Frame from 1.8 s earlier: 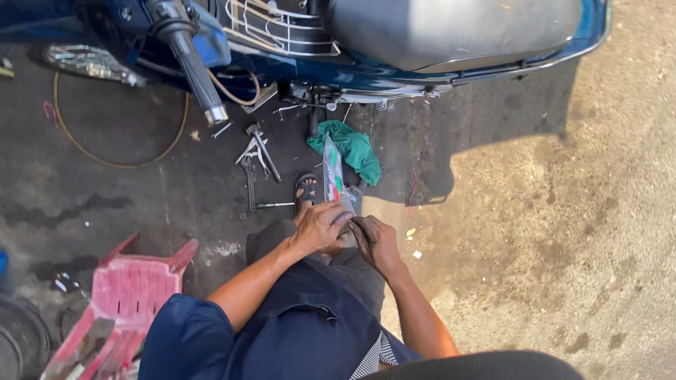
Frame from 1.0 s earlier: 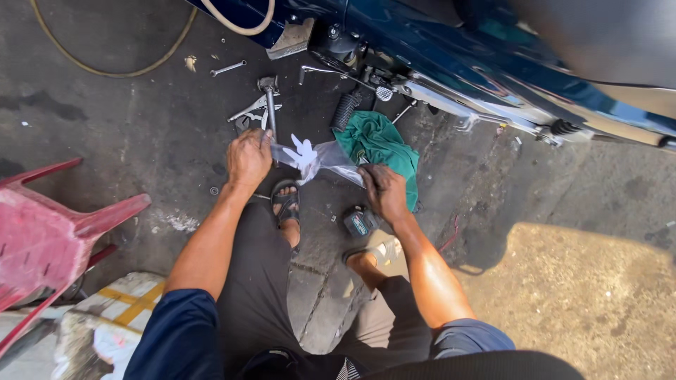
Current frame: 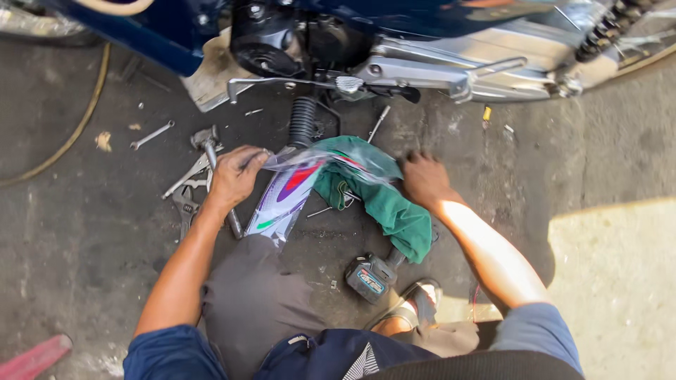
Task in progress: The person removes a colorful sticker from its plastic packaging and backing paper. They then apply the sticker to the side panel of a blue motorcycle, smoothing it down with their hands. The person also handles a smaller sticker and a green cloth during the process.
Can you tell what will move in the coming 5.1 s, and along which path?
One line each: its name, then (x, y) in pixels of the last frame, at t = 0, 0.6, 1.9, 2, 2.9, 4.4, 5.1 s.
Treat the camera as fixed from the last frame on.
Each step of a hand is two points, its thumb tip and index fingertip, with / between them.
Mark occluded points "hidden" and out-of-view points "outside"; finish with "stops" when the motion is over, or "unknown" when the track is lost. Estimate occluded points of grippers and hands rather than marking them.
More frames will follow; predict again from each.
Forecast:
clear plastic sleeve: (312, 164) (286, 188) (234, 178) (226, 173) (185, 179) (80, 231) (162, 260)
long striped sticker with white backing: hidden hidden (370, 147) (370, 138) (329, 151) (341, 172) (341, 172)
wide red, purple and white sticker: (287, 192) (274, 213) (213, 199) (204, 202) (154, 208) (220, 216) (238, 235)
left hand: (266, 155)/(269, 154) (289, 175)/(298, 173) (158, 207)/(157, 211) (145, 212)/(144, 222) (109, 210)/(106, 208) outside (227, 237)/(218, 220)
right hand: (394, 182)/(400, 164) (305, 199)/(321, 161) (423, 158)/(427, 155) (422, 161)/(428, 163) (296, 182)/(309, 178) (257, 204)/(258, 197) (269, 217)/(269, 216)

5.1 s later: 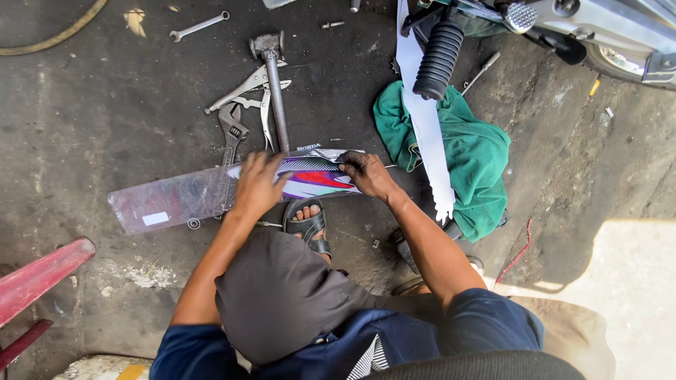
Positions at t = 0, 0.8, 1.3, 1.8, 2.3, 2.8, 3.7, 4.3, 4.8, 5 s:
clear plastic sleeve: (217, 190) (269, 178) (300, 194) (311, 189) (312, 188) (315, 194) (301, 193) (333, 190) stops
long striped sticker with white backing: (427, 127) (427, 127) (427, 127) (427, 127) (427, 127) (427, 127) (427, 127) (427, 127) (446, 132) (465, 135)
long sticker with white backing: hidden hidden hidden hidden hidden hidden hidden hidden (475, 136) (515, 131)
wide red, purple and white sticker: (301, 177) (339, 167) (313, 138) (316, 129) (318, 132) (332, 147) (391, 131) (377, 121) (383, 120) (399, 119)
left hand: (288, 177)/(280, 155) (344, 155)/(340, 152) (303, 115)/(307, 122) (306, 107)/(309, 114) (302, 109)/(305, 109) (328, 127)/(329, 124) (321, 156)/(325, 152) (324, 133)/(326, 130) (334, 135)/(335, 133) (366, 139)/(366, 134)
right hand: (340, 165)/(339, 164) (369, 154)/(375, 167) (381, 154)/(386, 164) (391, 154)/(388, 152) (387, 161)/(389, 157) (389, 164)/(391, 146) (438, 108)/(442, 113) (452, 161)/(459, 163) (461, 164)/(469, 166) (505, 155)/(506, 159)

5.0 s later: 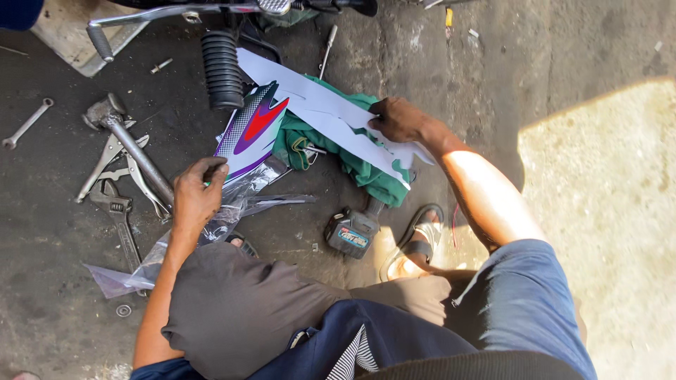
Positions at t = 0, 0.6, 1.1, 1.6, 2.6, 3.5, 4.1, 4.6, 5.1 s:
long striped sticker with white backing: (322, 121) (345, 124) (345, 124) (325, 113) (412, 134) (371, 106) (379, 96) (413, 93) (435, 89)
long sticker with white backing: (338, 106) (372, 86) (375, 59) (367, 78) (364, 88) stops
wide red, purple and white sticker: (251, 134) (248, 173) stops
left hand: (226, 167)/(226, 161) (299, 180)/(290, 166) (350, 171)/(334, 154) (364, 152)/(370, 140) (424, 148)/(420, 140) (384, 123)/(374, 118) (395, 115)/(385, 106) (430, 109)/(413, 110) (454, 120)/(446, 115)
right hand: (368, 123)/(375, 126) (394, 98)/(400, 102) (397, 72)/(389, 66) (393, 110)/(391, 113) outside outside outside outside outside

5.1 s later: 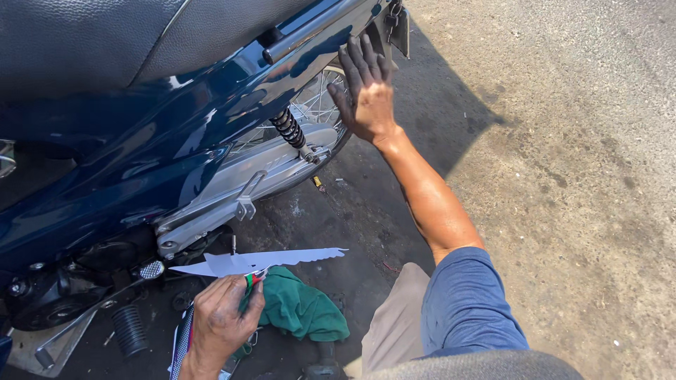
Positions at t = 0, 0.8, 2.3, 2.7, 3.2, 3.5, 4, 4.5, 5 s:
long striped sticker with white backing: (245, 274) (195, 293) (221, 275) (222, 284) (216, 286) (212, 281) (209, 334) (223, 339) (226, 340)
left hand: (259, 286)/(254, 286) (212, 300)/(210, 299) (220, 286)/(222, 273) (216, 291)/(218, 287) (192, 325)/(186, 317) (161, 341)/(156, 332) (193, 362)/(193, 343) (214, 360)/(215, 352) (213, 360)/(216, 350)

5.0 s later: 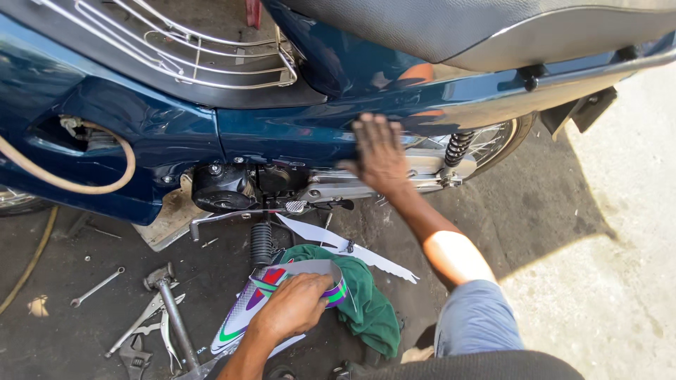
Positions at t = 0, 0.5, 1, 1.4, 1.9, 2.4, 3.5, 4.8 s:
long striped sticker with white backing: (334, 290) (338, 289) (364, 289) (432, 283) (366, 255) (390, 234) (287, 262) (284, 269)
left hand: (320, 300)/(324, 294) (325, 302)/(327, 294) (347, 296)/(346, 290) (411, 296)/(407, 299) (328, 272)/(319, 258) (413, 244)/(408, 214) (359, 238)/(368, 220) (351, 235)/(364, 218)
right hand: (338, 165)/(357, 123) (298, 176)/(303, 130) (509, 110)/(575, 80) (398, 226)/(373, 199) (468, 246)/(461, 242) (443, 207)/(419, 196) (368, 218)/(359, 218) (359, 221)/(352, 223)

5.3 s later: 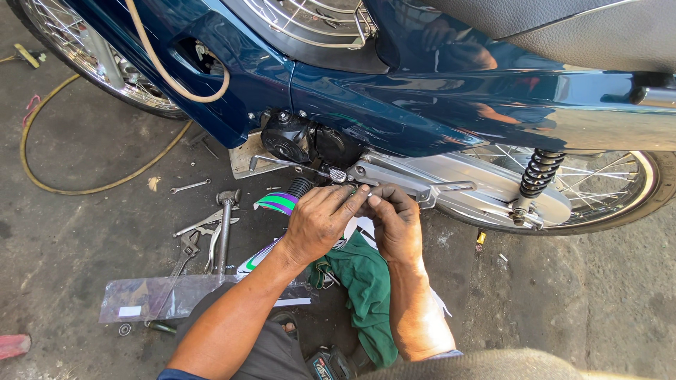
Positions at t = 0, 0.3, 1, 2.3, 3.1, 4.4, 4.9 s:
long striped sticker with white backing: (279, 202) (281, 203) (278, 205) (320, 216) (329, 222) (395, 199) (564, 207)
left hand: (350, 201)/(368, 189) (353, 202)/(365, 190) (348, 192)/(352, 190) (320, 169)/(323, 170) (333, 173)/(336, 174) (365, 199)/(374, 196) (519, 221)/(513, 151)
right hand: (369, 196)/(367, 201) (366, 194)/(367, 201) (353, 196)/(356, 203) (364, 197)/(366, 204) (362, 186)/(360, 182) (388, 209)/(405, 196) (615, 192)/(635, 181)

